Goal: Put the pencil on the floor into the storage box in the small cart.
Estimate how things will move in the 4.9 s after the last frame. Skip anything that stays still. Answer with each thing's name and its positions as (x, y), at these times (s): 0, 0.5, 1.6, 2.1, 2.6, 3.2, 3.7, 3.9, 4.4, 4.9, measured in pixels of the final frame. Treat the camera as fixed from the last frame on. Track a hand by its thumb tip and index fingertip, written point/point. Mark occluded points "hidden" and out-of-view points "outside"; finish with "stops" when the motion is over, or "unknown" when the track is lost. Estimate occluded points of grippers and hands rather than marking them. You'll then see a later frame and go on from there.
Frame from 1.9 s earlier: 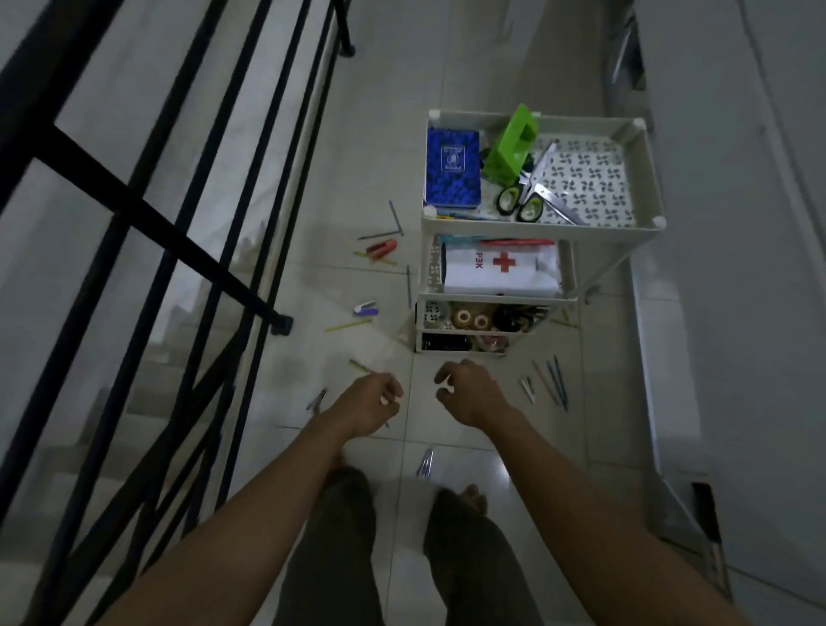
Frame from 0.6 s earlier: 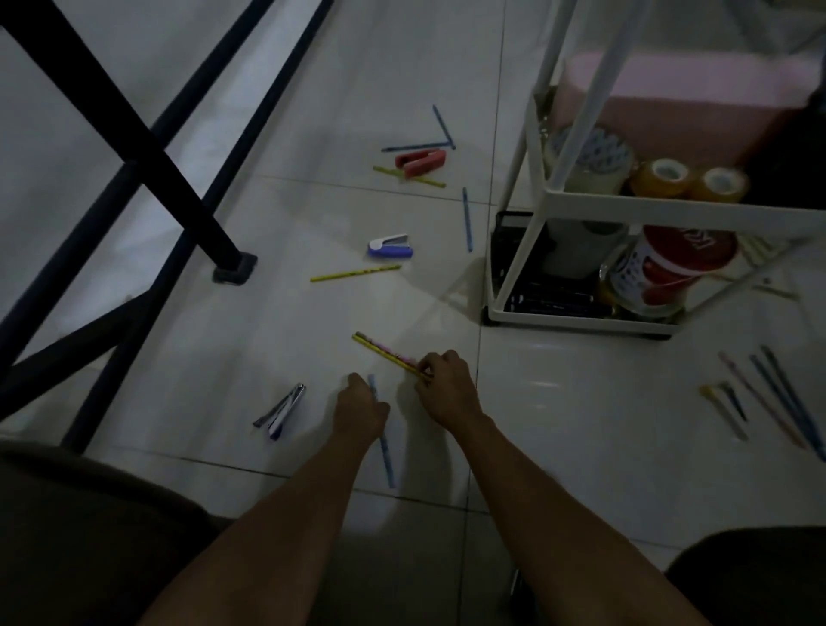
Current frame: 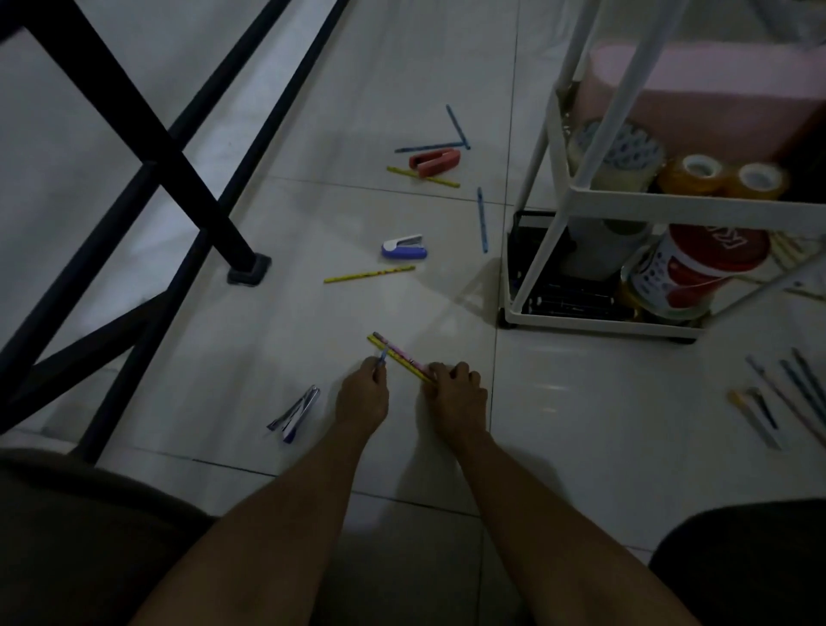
blue pencil: (378, 367) (367, 307) (366, 311) (436, 302) (454, 285) (439, 273) (467, 289) (477, 281) hidden hidden
yellow and pink pencil pair: (404, 360) (419, 346) (444, 322) (454, 294) (457, 285) (445, 268) (470, 286) (476, 284) hidden hidden
yellow pencil: (369, 274) (369, 274) (392, 297) (440, 272) (448, 271) (441, 264) (471, 291) (479, 288) hidden hidden
left hand: (379, 364)/(381, 366) (388, 298)/(382, 302) (392, 308)/(388, 296) (465, 261)/(465, 283) (457, 250)/(465, 266) (462, 292)/(450, 295) (464, 311)/(462, 311) (466, 309)/(444, 311) unknown
right hand: (431, 382)/(433, 368) (428, 362)/(432, 362) (437, 340)/(437, 350) (442, 325)/(442, 323) (493, 314)/(457, 326) (472, 290)/(457, 292) (470, 266)/(461, 280) (475, 255)/(460, 273) unknown

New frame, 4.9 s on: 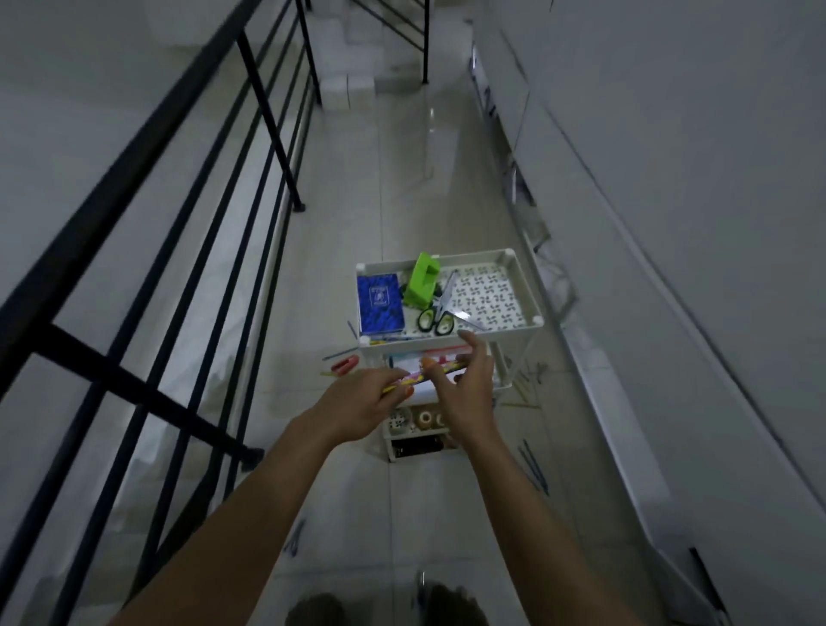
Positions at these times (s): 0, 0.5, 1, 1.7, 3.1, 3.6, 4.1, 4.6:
yellow and pink pencil pair: (421, 377) (412, 328) (416, 332) (414, 333) (405, 336) (405, 336) (405, 336) hidden
left hand: (410, 384)/(413, 379) (405, 333)/(402, 325) (408, 336)/(412, 325) (408, 328)/(413, 322) (240, 383)/(246, 378) (239, 326)/(245, 324) (286, 341)/(291, 339) (325, 374)/(327, 370)
right hand: (429, 358)/(449, 337) (429, 323)/(426, 319) (435, 330)/(430, 323) (424, 319)/(426, 326) (279, 403)/(284, 400) (276, 348)/(281, 350) (294, 354)/(300, 357) (336, 379)/(341, 378)

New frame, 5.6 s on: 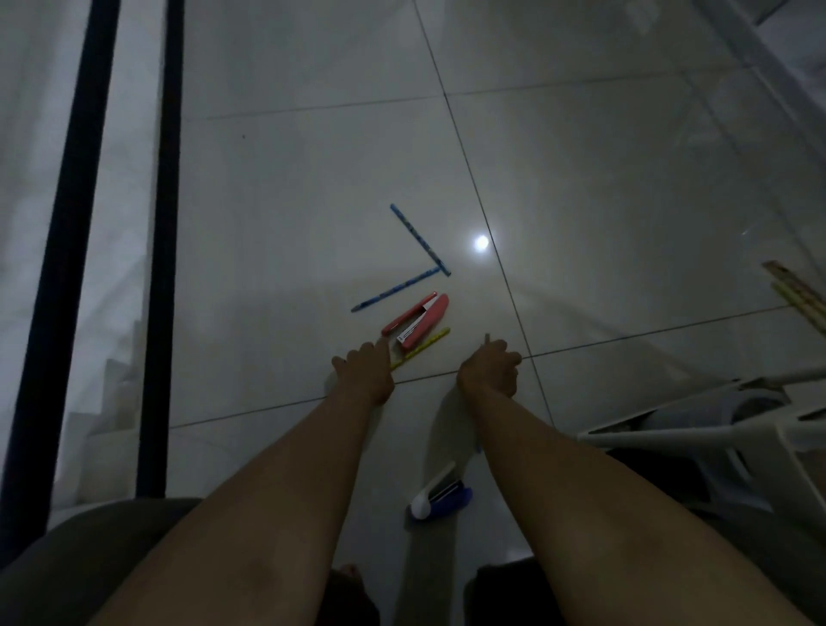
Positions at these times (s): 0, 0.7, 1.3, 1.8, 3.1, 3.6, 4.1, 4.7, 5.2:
yellow pencil: (410, 354) (460, 299) (444, 255) (447, 257) hidden hidden hidden hidden hidden
blue pencil: (487, 368) (456, 313) (455, 290) (454, 272) hidden hidden hidden hidden hidden
blue pencil: (396, 289) (396, 289) (400, 289) (376, 291) hidden hidden hidden hidden hidden
blue pencil: (421, 239) (421, 239) (419, 236) (455, 250) hidden hidden hidden hidden hidden
left hand: (382, 373)/(379, 352) (422, 321)/(419, 315) (380, 305)/(379, 297) (373, 307)/(363, 303) unknown
right hand: (485, 351)/(497, 351) (462, 293)/(451, 300) (446, 265)/(447, 259) (448, 268)/(451, 278) unknown

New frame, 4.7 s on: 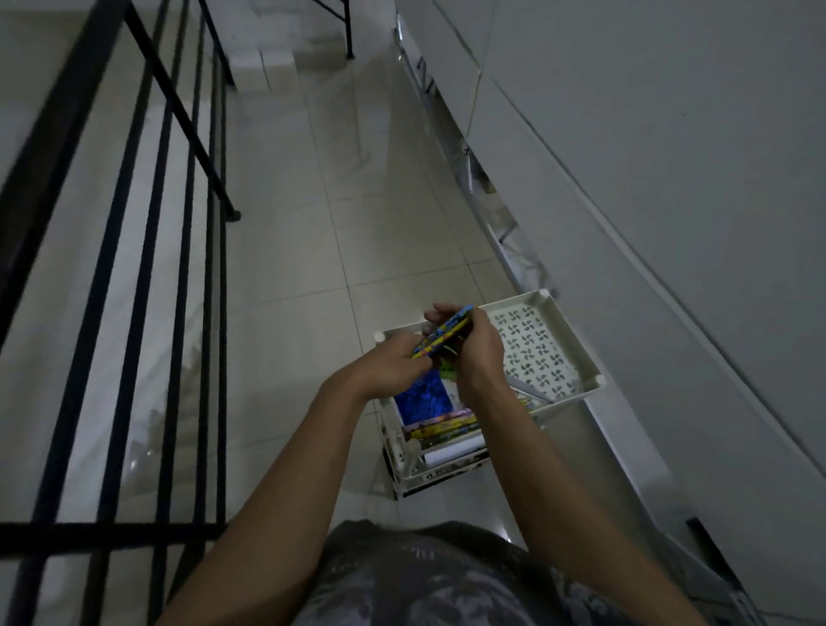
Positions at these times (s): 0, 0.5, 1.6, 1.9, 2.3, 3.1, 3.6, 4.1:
yellow pencil: (441, 339) (494, 369) (491, 408) hidden hidden hidden hidden hidden
blue pencil: (441, 332) (493, 366) (489, 404) hidden hidden hidden hidden hidden
blue pencil: (439, 333) (494, 368) (491, 405) hidden hidden hidden hidden hidden
blue pencil: (443, 330) (500, 365) (497, 404) hidden hidden hidden hidden hidden
left hand: (428, 364)/(430, 364) (496, 380)/(493, 370) (504, 416)/(494, 399) (501, 411)/(492, 398) (496, 408)/(498, 400) (522, 396)/(515, 392) (660, 403)/(665, 407) (666, 434)/(664, 434)
right hand: (470, 308)/(435, 312) (514, 337)/(503, 356) (510, 387)/(504, 389) (504, 398)/(504, 394) (507, 403)/(504, 412) (530, 390)/(524, 384) (651, 403)/(645, 403) (671, 442)/(666, 445)

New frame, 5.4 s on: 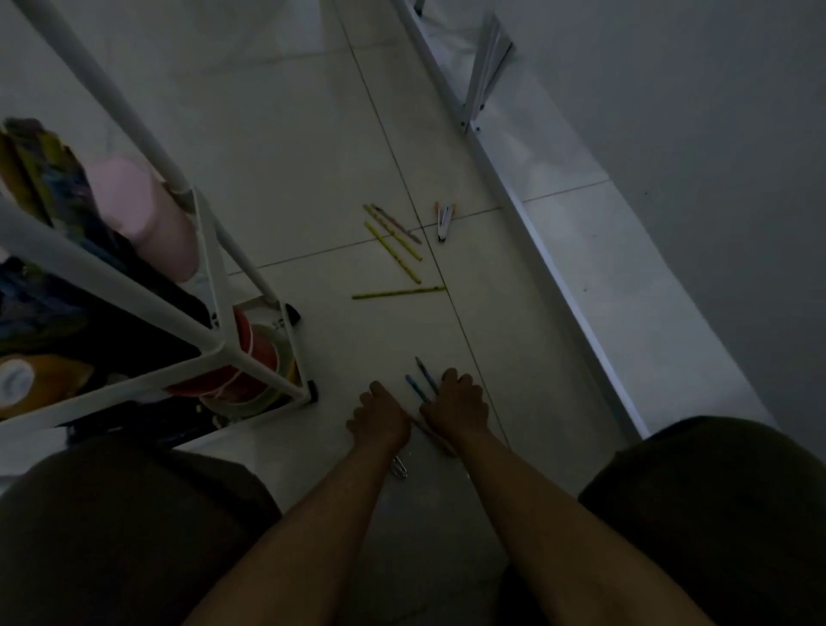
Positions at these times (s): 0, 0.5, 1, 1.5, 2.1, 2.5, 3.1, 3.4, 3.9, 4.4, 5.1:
pair of blue pencils: (435, 398) (434, 403) (448, 358) (490, 243) hidden hidden hidden hidden hidden hidden hidden
pink pencil: (416, 422) (406, 403) (417, 356) (475, 97) hidden hidden hidden hidden hidden hidden hidden
left hand: (399, 411)/(375, 391) (418, 399)/(385, 383) (415, 355)/(418, 362) (479, 208)/(479, 209) unknown
right hand: (425, 406)/(448, 377) (429, 417)/(445, 402) (444, 355)/(437, 367) (480, 225)/(441, 221) unknown

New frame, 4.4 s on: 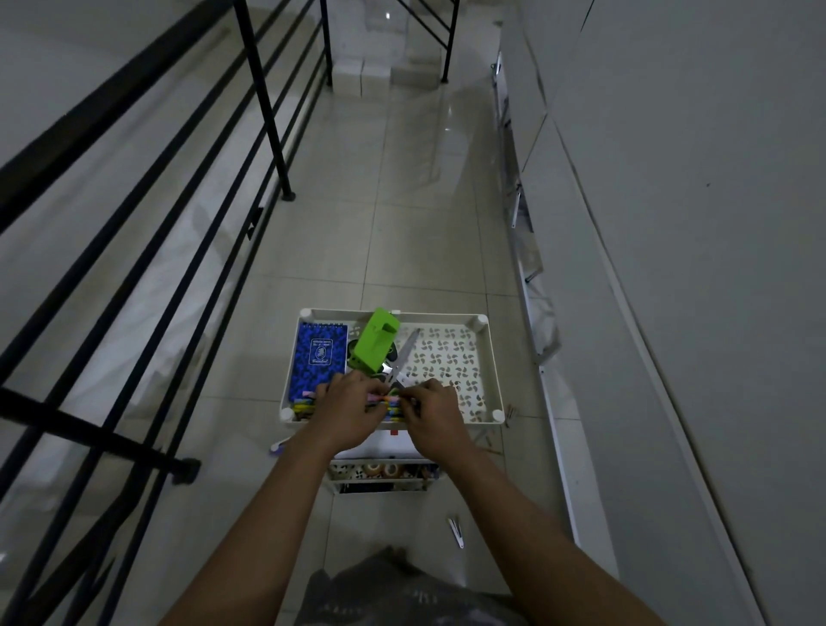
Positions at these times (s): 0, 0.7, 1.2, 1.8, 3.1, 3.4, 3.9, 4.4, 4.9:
pink pencil: (385, 399) (350, 398) (350, 398) hidden hidden hidden hidden hidden hidden
pair of yellow pencils: (480, 437) (480, 437) (480, 437) (480, 437) (480, 437) (481, 438) (468, 441) stops
left hand: (388, 398)/(390, 384) (500, 405)/(508, 398) (575, 491)/(578, 485) (557, 484)/(551, 476) (488, 446)/(496, 428) (474, 451)/(489, 432) (471, 439)/(477, 430) (477, 442)/(477, 434) (481, 444)/(476, 442)
right hand: (405, 397)/(397, 391) (512, 405)/(505, 396) (589, 481)/(586, 474) (577, 464)/(575, 461) (522, 447)/(523, 441) (514, 447)/(515, 441) (502, 435)/(503, 426) (491, 428)/(486, 413) (496, 440)/(497, 420)

